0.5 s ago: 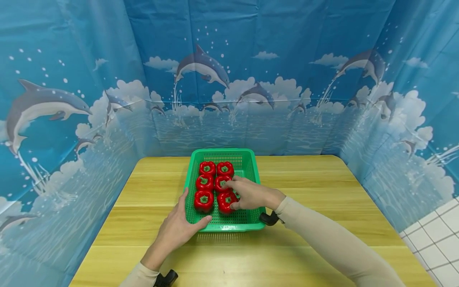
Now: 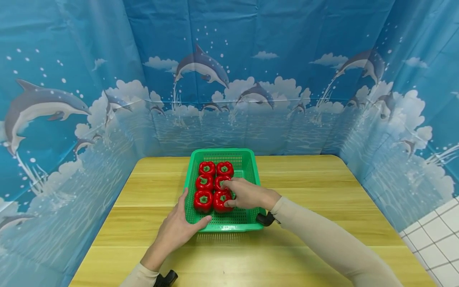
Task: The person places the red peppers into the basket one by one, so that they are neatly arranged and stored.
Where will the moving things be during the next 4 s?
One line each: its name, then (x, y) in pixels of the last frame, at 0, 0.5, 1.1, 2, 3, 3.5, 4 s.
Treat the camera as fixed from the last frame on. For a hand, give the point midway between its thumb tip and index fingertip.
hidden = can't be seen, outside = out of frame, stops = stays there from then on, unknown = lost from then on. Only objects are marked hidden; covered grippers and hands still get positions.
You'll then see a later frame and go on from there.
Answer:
red bell pepper: (223, 202) (223, 209) (229, 212) (225, 208) (224, 203) stops
right hand: (230, 198) (231, 200) (231, 204) (230, 209) (229, 203) (230, 197) (231, 199)

